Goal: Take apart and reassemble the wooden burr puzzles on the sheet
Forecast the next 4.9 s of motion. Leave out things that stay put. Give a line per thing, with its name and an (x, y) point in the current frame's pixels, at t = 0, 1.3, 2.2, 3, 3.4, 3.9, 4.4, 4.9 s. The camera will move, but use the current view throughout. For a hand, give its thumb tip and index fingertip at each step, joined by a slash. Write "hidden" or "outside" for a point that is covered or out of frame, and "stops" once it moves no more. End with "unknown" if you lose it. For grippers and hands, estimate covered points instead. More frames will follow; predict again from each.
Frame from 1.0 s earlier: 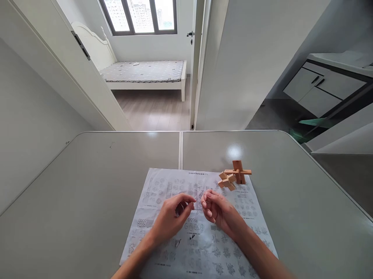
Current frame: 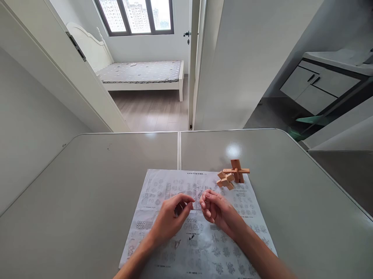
flat brown slotted puzzle piece marked 1: (237, 171) (237, 171) (235, 170) (244, 172) (245, 186) (212, 226) (198, 227) (194, 226)
flat brown slotted puzzle piece marked 2: hidden hidden hidden hidden (243, 191) (206, 216) (199, 221) (197, 223)
flat brown slotted puzzle piece marked 3: (237, 170) (237, 170) (236, 167) (244, 169) (250, 182) (212, 213) (197, 215) (195, 214)
left hand: (191, 204)/(193, 206) (191, 204)/(193, 206) (191, 204)/(193, 206) (191, 205)/(193, 207) (191, 205)/(194, 207) (191, 210)/(195, 207) (196, 216)/(197, 217) (194, 213)/(195, 216)
right hand: (205, 193)/(206, 203) (264, 173)/(257, 184) (265, 174)/(257, 163) (271, 176)/(263, 171) (271, 183)/(273, 204) (226, 213)/(236, 235) (208, 230)/(218, 240) (204, 224)/(217, 236)

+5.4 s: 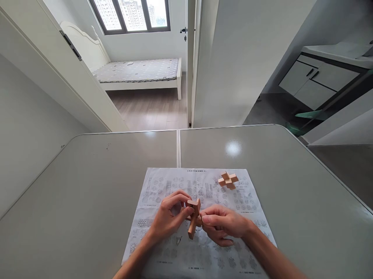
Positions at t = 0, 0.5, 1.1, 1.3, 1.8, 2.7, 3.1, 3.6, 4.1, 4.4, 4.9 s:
flat brown slotted puzzle piece marked 1: (194, 221) (187, 212) (192, 210) (194, 208) (196, 205) (196, 202) (195, 202) (194, 203) (194, 205) (194, 201) (194, 201)
flat brown slotted puzzle piece marked 2: (197, 219) (192, 206) (194, 208) (193, 206) (190, 204) (177, 190) (178, 192) (177, 192) (189, 201) (192, 202) (193, 203)
flat brown slotted puzzle piece marked 3: (193, 207) (185, 197) (190, 202) (189, 200) (187, 199) (173, 186) (174, 189) (175, 189) (182, 199) stops
left hand: (191, 206)/(192, 210) (184, 196)/(185, 200) (188, 202)/(189, 205) (187, 201)/(188, 204) (185, 199)/(187, 200) (170, 187)/(173, 186) (171, 188)/(172, 188) (172, 188)/(173, 188) (182, 196)/(184, 197) (183, 197)/(185, 199) (184, 198)/(186, 200)
right hand: (204, 220)/(216, 229) (201, 210)/(203, 194) (196, 228)/(196, 192) (198, 225)/(198, 190) (199, 222)/(200, 189) (199, 215)/(197, 188) (198, 216)/(193, 188) (196, 215)/(190, 191) (194, 210)/(191, 190) (197, 208)/(192, 199) (196, 209)/(191, 199)

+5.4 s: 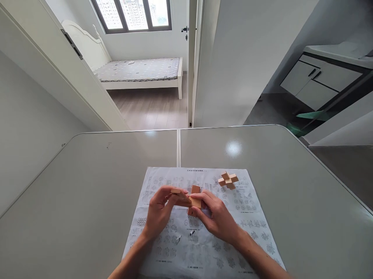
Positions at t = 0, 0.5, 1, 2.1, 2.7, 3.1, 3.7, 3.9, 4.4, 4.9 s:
flat brown slotted puzzle piece marked 1: (194, 201) (194, 201) (194, 201) (194, 201) (194, 201) (194, 201) (194, 201) (194, 201) (194, 201) (195, 210)
flat brown slotted puzzle piece marked 2: (190, 202) (191, 200) (197, 197) (196, 194) (203, 211) (201, 213) (202, 214) stops
flat brown slotted puzzle piece marked 3: (180, 194) (178, 202) (181, 204) (181, 200) (180, 192) (185, 196) (187, 196) (188, 197) (189, 200) hidden
left hand: (174, 191)/(178, 194) (172, 190)/(179, 188) (189, 201)/(193, 199) (185, 201)/(189, 201) (185, 197)/(182, 181) (187, 200)/(189, 185) (188, 199)/(192, 187) (187, 199)/(191, 186) (192, 206)/(199, 191) (205, 231)/(208, 196)
right hand: (193, 208)/(189, 200) (194, 206)/(191, 198) (197, 199)/(195, 194) (199, 200)/(197, 194) (206, 190)/(207, 204) (201, 194)/(198, 197) (200, 195)/(197, 194) (201, 195)/(197, 194) (203, 194)/(198, 192) (208, 191)/(201, 190)

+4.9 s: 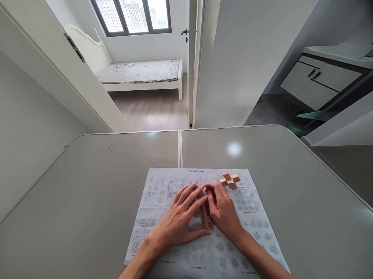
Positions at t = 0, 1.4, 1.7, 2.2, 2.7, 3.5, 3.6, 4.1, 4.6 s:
flat brown slotted puzzle piece marked 1: (198, 209) (168, 183) (162, 182) (162, 183) (157, 183) stops
flat brown slotted puzzle piece marked 2: (207, 213) (170, 177) (164, 175) stops
flat brown slotted puzzle piece marked 3: hidden (165, 191) (160, 189) (160, 190) (152, 192) stops
pale notched puzzle block marked 3: (230, 181) (230, 181) (230, 181) (230, 181) (230, 182) (201, 207) (197, 203) (193, 202) (195, 206)
left hand: (207, 231)/(211, 196) (174, 185)/(169, 173) (168, 183)/(162, 173) (169, 183)/(160, 171) (183, 196)/(189, 189) (205, 223)/(201, 196) (202, 217)/(197, 193) (200, 218)/(195, 191) (202, 227)/(198, 193)
right hand: (210, 191)/(204, 190) (210, 190)/(207, 190) (210, 191)/(207, 190) (214, 188)/(215, 179) (223, 179)/(226, 176) (212, 208)/(216, 216) (209, 206)/(209, 209) (197, 217)/(197, 223) (200, 219)/(203, 231)

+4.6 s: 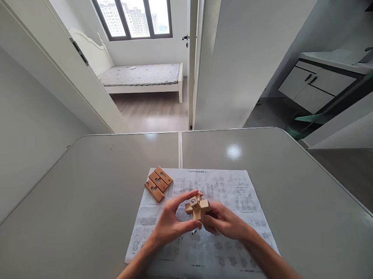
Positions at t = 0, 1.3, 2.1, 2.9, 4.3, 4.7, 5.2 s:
pale notched puzzle block marked 3: (195, 205) (193, 202) (193, 200) (190, 197) (197, 201) (196, 201) (194, 198)
left hand: (202, 225)/(198, 192) (203, 221)/(196, 192) (203, 219)/(195, 191) (195, 218)/(192, 189) (195, 202)/(194, 200) (192, 202)/(192, 201) (190, 199)/(190, 199)
right hand: (200, 216)/(202, 229) (198, 212)/(197, 220) (198, 205)/(195, 206) (211, 200)/(192, 192) (195, 219)/(201, 197) (193, 219)/(200, 199) (196, 217)/(202, 196)

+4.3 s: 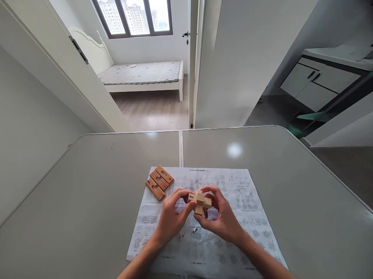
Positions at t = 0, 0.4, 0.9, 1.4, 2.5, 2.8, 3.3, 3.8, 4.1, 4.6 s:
pale notched puzzle block marked 3: (198, 199) (196, 200) (194, 196) (185, 187) (193, 194) (192, 195) (191, 192) (192, 200) (188, 207) (186, 203)
pale notched wooden puzzle block: (199, 209) (198, 208) (198, 205) (201, 193) (198, 200) (198, 200) (198, 200) (198, 200) (191, 210) (192, 206)
pale notched wooden puzzle block: (200, 198) (200, 198) (196, 195) (185, 197) (195, 190) (199, 188) (214, 187) (205, 196) (199, 202) (198, 204)
left hand: (195, 200)/(194, 199) (192, 200)/(192, 200) (190, 197)/(191, 197) (177, 187)/(181, 187) (191, 200)/(187, 198) (192, 200)/(187, 200) (187, 197)/(185, 197) (193, 216)/(191, 198) (198, 219)/(196, 189) (199, 219)/(196, 190)
right hand: (196, 217)/(201, 195) (194, 218)/(200, 197) (197, 215)/(202, 194) (199, 202)/(204, 185) (202, 202)/(200, 208) (204, 197)/(207, 205) (216, 192)/(219, 198) (208, 204)/(214, 208) (204, 211)/(210, 214) (204, 216)/(209, 218)

